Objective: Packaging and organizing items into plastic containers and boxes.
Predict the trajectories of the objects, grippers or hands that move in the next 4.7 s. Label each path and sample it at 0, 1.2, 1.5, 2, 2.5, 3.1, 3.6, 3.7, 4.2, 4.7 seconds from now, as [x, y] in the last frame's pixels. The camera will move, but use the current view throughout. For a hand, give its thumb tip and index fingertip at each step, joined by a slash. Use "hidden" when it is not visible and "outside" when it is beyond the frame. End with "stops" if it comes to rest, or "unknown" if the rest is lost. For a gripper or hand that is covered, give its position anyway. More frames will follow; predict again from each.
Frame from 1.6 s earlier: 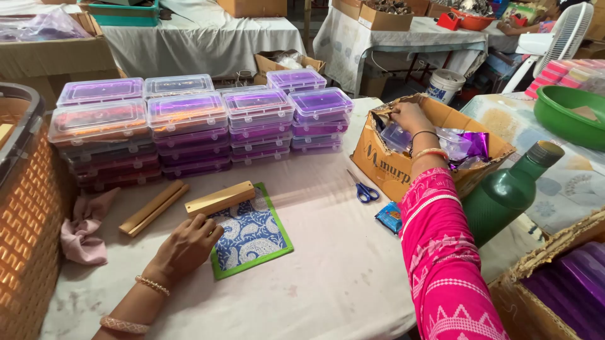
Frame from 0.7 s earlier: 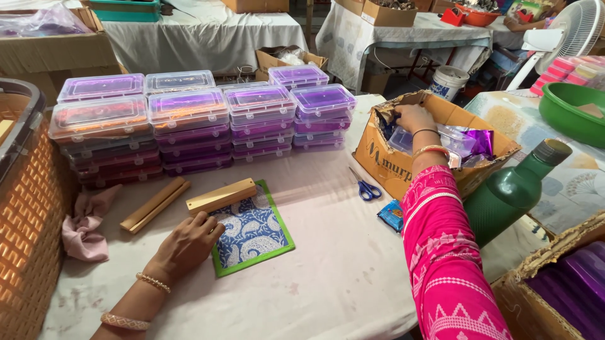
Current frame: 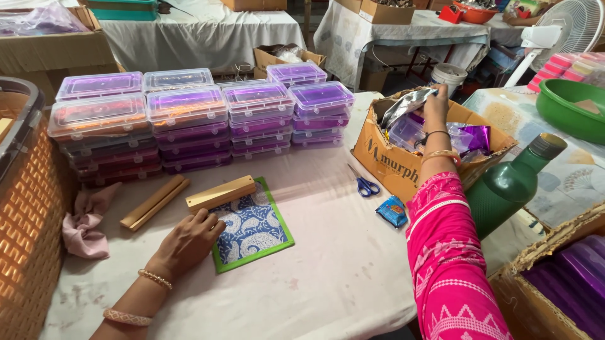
blue and silver foil sheet: [406, 104] [410, 98] [406, 91] [393, 90] [367, 113] [256, 196] [247, 215] [248, 216] [252, 224] [248, 232]
blue and silver foil sheet: [406, 104] [410, 98] [404, 88] [389, 86] [362, 108] [248, 191] [238, 210] [239, 211] [246, 219] [241, 226]
left hand: [214, 231]/[215, 227] [412, 135]/[415, 125] [391, 112]/[385, 98] [377, 101]/[381, 84] [341, 126]/[349, 104] [222, 211]/[234, 188] [210, 228]/[220, 210] [214, 228]/[226, 206] [230, 229]/[235, 210] [228, 237]/[234, 214]
right hand: [430, 96]/[430, 86] [426, 93]/[428, 83] [435, 83]/[436, 83] [405, 103]/[405, 102] [384, 120]/[392, 126] [389, 115]/[400, 124] [387, 121]/[399, 124] [389, 119]/[402, 123] [407, 45]/[409, 66] [247, 200]/[247, 190]

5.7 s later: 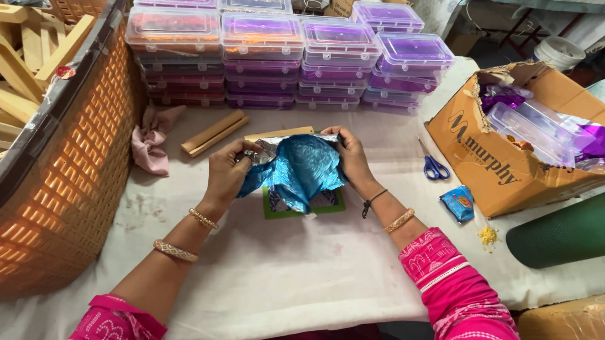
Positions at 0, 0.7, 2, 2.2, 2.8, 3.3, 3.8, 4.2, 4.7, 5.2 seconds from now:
blue and silver foil sheet: [302, 170] [308, 159] [292, 164] [292, 166] [291, 168] [290, 171] stops
blue and silver foil sheet: [279, 168] [262, 146] [184, 105] [193, 112] [196, 105] [190, 112] [189, 112] [188, 113] [161, 118] [159, 106]
slotted wooden block: [215, 133] [215, 133] [215, 133] [215, 133] [215, 133] [219, 131] [220, 129] [221, 131] [198, 110] [189, 109]
left hand: [248, 159]/[261, 149] [227, 143]/[234, 140] [159, 137]/[165, 130] [174, 145]/[180, 134] [170, 138]/[171, 123] [215, 149]/[196, 133] [215, 148]/[198, 133] [214, 149]/[203, 134] [201, 132]/[190, 135] [188, 136]/[174, 121]
right hand: [330, 139]/[322, 134] [335, 135]/[334, 134] [326, 141]/[328, 139] [325, 141]/[327, 139] [324, 143]/[325, 138] [324, 145]/[324, 140] [323, 145]/[323, 143] stops

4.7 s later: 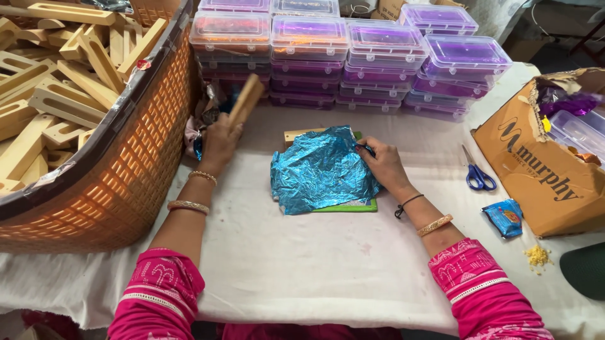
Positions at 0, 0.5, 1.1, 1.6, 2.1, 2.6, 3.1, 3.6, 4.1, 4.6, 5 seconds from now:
blue and silver foil sheet: [322, 171] [323, 172] [324, 173] [340, 192] [337, 192] [341, 164] [315, 180] [311, 177] [319, 178] [323, 182] [326, 185]
slotted wooden block: [243, 106] [235, 104] [235, 120] [239, 121] [228, 127] stops
left hand: [244, 127]/[234, 129] [232, 130]/[221, 115] [227, 128]/[222, 119] [226, 131]/[220, 121] [289, 144]/[282, 136] [310, 166]/[307, 154] [310, 161]/[309, 134] [282, 157]/[286, 136] [294, 161]/[297, 157] [295, 172]/[300, 172] [297, 174]/[300, 175]
right hand: [358, 149]/[358, 144] [358, 150]/[358, 144] [358, 151]/[358, 144] [363, 157]/[360, 156] [360, 155]/[357, 152] [375, 127]/[375, 123] [310, 215]/[300, 208] [353, 145]/[339, 140] [363, 138]/[362, 130] [340, 154]/[341, 111] [345, 146]/[341, 131]

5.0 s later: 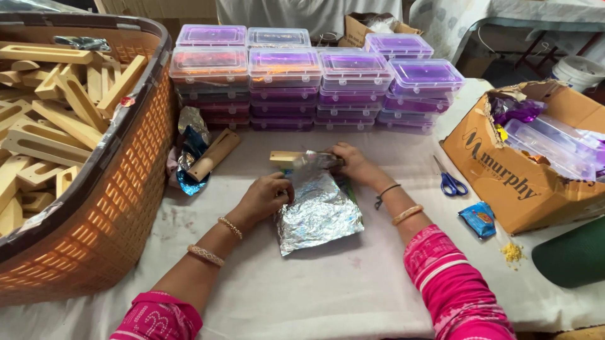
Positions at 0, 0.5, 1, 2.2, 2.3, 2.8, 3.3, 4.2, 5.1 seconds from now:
blue and silver foil sheet: [317, 206] [318, 208] [316, 194] [319, 190] [318, 189] [318, 189] [317, 176] [320, 171] [322, 191]
slotted wooden block: [298, 159] [344, 162] [379, 125] [324, 174] [323, 175] [325, 174] [326, 179] [326, 182] [330, 184]
left hand: [288, 198]/[290, 199] [289, 193]/[296, 183] [287, 185]/[293, 163] [299, 173]/[296, 163] [303, 184]/[300, 168] [297, 185]/[295, 167] [296, 187]/[293, 172] [299, 190]/[295, 169] [293, 186]/[293, 175]
right hand: [331, 166]/[326, 152] [344, 176]/[340, 153] [366, 143]/[367, 133] [331, 180]/[326, 162] [330, 178]/[330, 165] [333, 187]/[328, 163] [335, 185]/[333, 166] [338, 161]/[334, 155] [349, 187]/[338, 182]

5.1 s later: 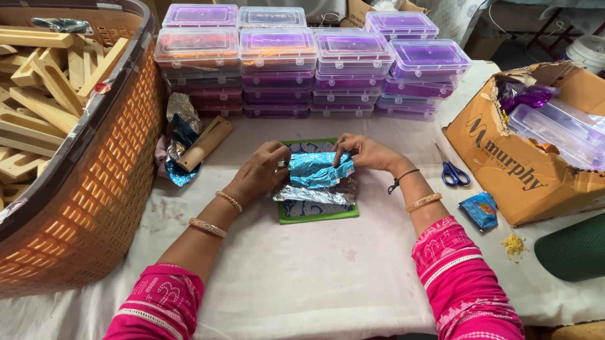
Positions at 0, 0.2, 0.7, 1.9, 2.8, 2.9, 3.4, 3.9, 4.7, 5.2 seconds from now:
blue and silver foil sheet: [317, 177] [317, 176] [317, 165] [317, 164] [319, 172] [319, 174] [318, 174] [319, 169] [318, 175] [318, 174]
slotted wooden block: [315, 166] [315, 164] [315, 159] [315, 155] [316, 153] [316, 153] [316, 152] [317, 155] stops
left hand: [287, 171]/[287, 159] [288, 166]/[286, 157] [284, 155]/[287, 149] [290, 161]/[288, 153] [297, 158]/[286, 155] [297, 161]/[287, 155] [294, 162]/[290, 153] [291, 164]/[292, 155] [287, 173]/[292, 163] [285, 176]/[290, 170]
right hand: [344, 173]/[334, 167] [346, 161]/[334, 158] [340, 157]/[333, 151] [348, 157]/[335, 150] [338, 160]/[338, 151] [338, 160]/[338, 151] [335, 152]/[332, 138] [333, 163]/[329, 145] [333, 169]/[333, 150] [333, 171]/[331, 152]

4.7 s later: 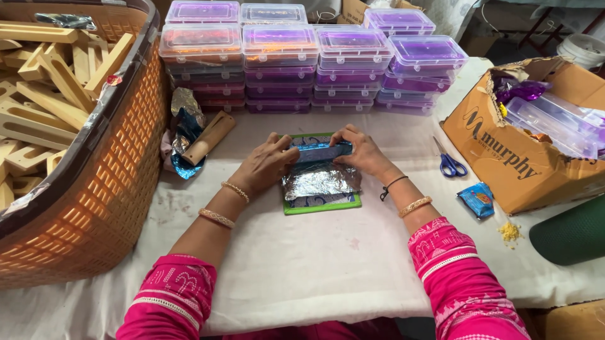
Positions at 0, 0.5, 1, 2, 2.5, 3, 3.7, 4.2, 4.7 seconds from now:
blue and silver foil sheet: [320, 170] [319, 169] [321, 171] [319, 171] [319, 169] [324, 165] [324, 154] [317, 153] [313, 153]
left hand: [288, 168]/[294, 158] [287, 171]/[291, 165] [297, 167]/[297, 159] [296, 170]/[295, 152] [297, 171]/[294, 152] [303, 168]/[297, 155] [304, 156]/[299, 150] [298, 150]/[294, 144] [288, 146]/[288, 140]
right hand: [333, 164]/[334, 145] [333, 166]/[332, 147] [334, 167]/[332, 148] [333, 169]/[331, 150] [337, 171]/[333, 153] [335, 161]/[332, 152] [332, 172]/[328, 156] [332, 151]/[333, 142] [331, 145]/[332, 138]

